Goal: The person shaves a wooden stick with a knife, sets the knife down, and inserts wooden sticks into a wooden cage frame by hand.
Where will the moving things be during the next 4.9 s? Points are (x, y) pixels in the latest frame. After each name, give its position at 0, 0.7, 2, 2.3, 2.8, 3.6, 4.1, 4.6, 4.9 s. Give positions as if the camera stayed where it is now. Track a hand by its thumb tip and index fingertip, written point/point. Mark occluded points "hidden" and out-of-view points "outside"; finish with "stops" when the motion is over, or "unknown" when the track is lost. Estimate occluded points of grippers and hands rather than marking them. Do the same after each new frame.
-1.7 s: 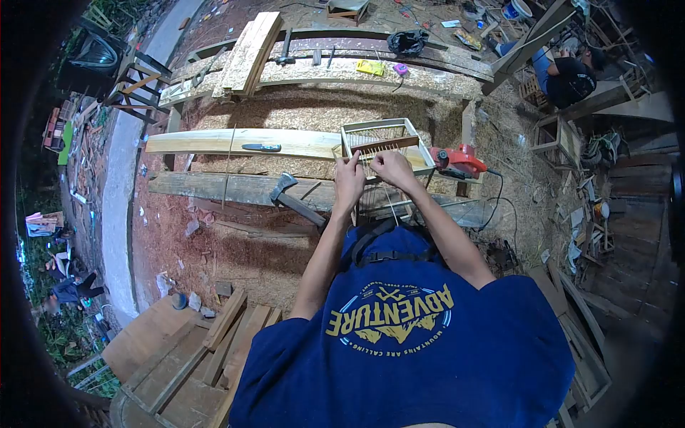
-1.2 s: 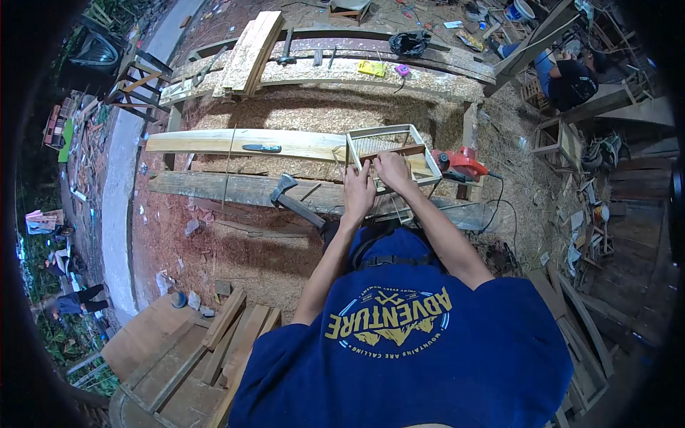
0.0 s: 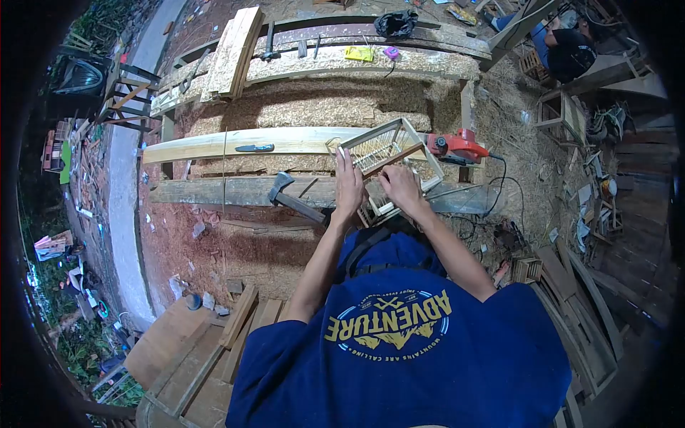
left hand: (356, 168)/(344, 149) (355, 173)/(343, 154) (354, 178)/(334, 159) (354, 180)/(331, 169) (344, 186)/(343, 183) (352, 199)/(355, 189) (359, 201)/(362, 189) (358, 198)/(366, 193) (354, 196)/(361, 192)
right hand: (381, 176)/(387, 176) (377, 181)/(382, 178) (371, 173)/(374, 172) (367, 174)/(371, 174) stops

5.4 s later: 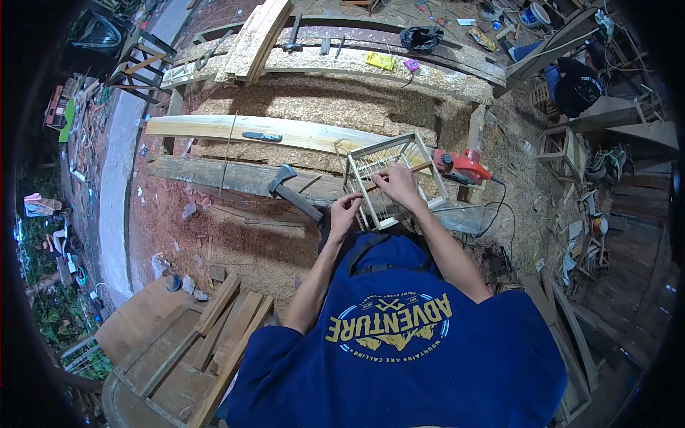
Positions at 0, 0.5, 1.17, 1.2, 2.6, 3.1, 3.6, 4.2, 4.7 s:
left hand: (360, 201)/(360, 197) (356, 196)/(351, 193) (358, 199)/(356, 198) (358, 198)/(355, 197) (358, 166)/(347, 148) (358, 166)/(348, 149) (357, 169)/(346, 153) stops
right hand: (375, 176)/(380, 176) (374, 178)/(380, 176) (376, 178)/(380, 180) (376, 178)/(379, 179) (374, 162)/(377, 161) (372, 164)/(373, 158) (373, 169)/(372, 164) stops

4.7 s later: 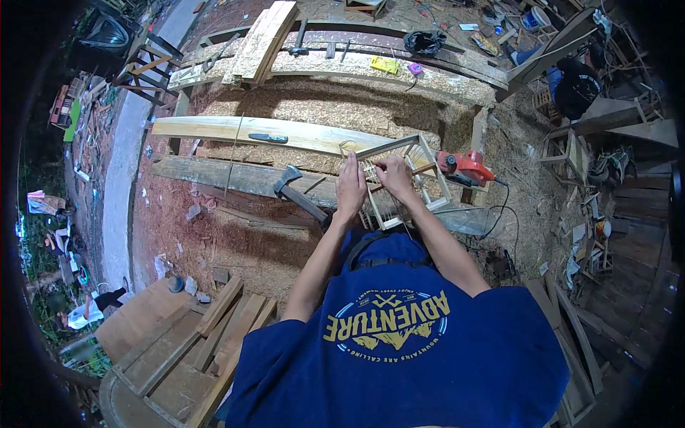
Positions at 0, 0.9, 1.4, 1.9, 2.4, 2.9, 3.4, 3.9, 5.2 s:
wooden cage frame: (399, 180) (399, 180) (400, 180) (399, 178) (404, 175) (406, 173) (394, 163) (233, 146) (171, 140)
left hand: (362, 169)/(351, 151) (361, 168)/(352, 152) (361, 169)/(351, 153) (361, 167)/(353, 151) (369, 167)/(360, 169) (385, 192)/(370, 187) (378, 179)/(366, 177) (244, 184)/(239, 188) (174, 165)/(161, 167)
right hand: (377, 168)/(377, 163) (377, 167)/(382, 166) (378, 165)/(382, 167) (378, 162)/(381, 162) (399, 200)/(400, 195) (409, 200)/(414, 201) (398, 192)/(404, 193) (263, 179)/(260, 171) (180, 162)/(179, 156)

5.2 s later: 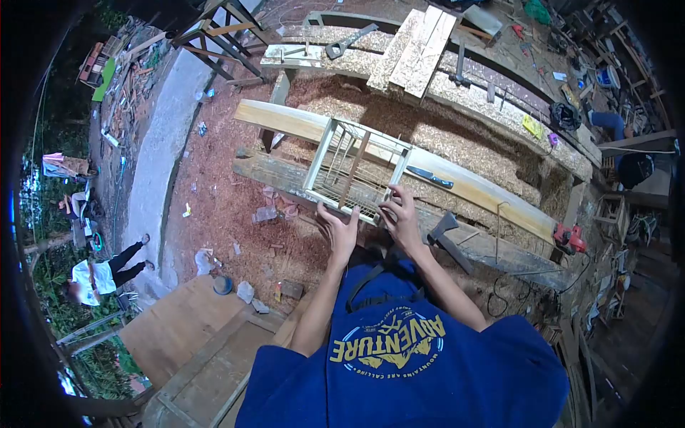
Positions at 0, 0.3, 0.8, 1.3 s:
left hand: (358, 210)/(322, 202) (368, 207)/(368, 198) (374, 210)/(375, 206) (374, 210)/(375, 207)

